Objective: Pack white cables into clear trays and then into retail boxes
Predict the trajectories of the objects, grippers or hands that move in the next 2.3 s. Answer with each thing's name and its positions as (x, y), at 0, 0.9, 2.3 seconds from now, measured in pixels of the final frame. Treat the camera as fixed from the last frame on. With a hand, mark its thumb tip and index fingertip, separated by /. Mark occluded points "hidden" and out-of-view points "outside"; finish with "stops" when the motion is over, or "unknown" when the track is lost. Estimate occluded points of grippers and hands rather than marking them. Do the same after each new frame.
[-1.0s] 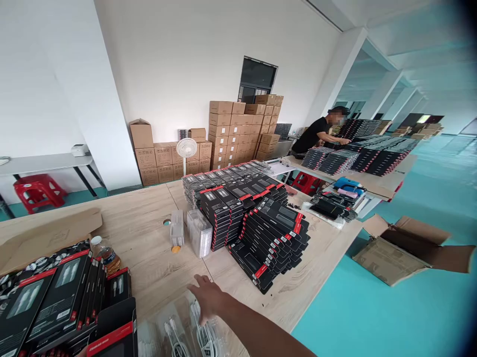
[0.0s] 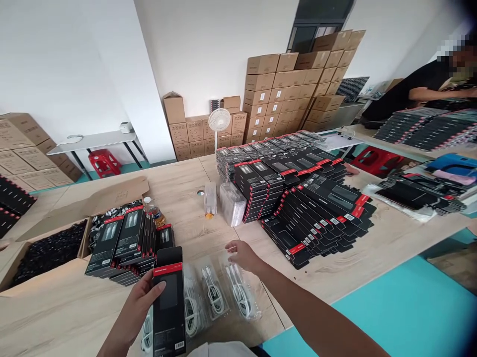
black and red retail box: (168, 307) (207, 297) (205, 320)
white cable in clear tray: (240, 290) (207, 217) (204, 302)
left hand: (163, 277)/(167, 265) (208, 273)/(209, 259) (196, 264)/(197, 262)
right hand: (227, 259)/(224, 250) (220, 191)/(220, 185) (206, 264)/(209, 264)

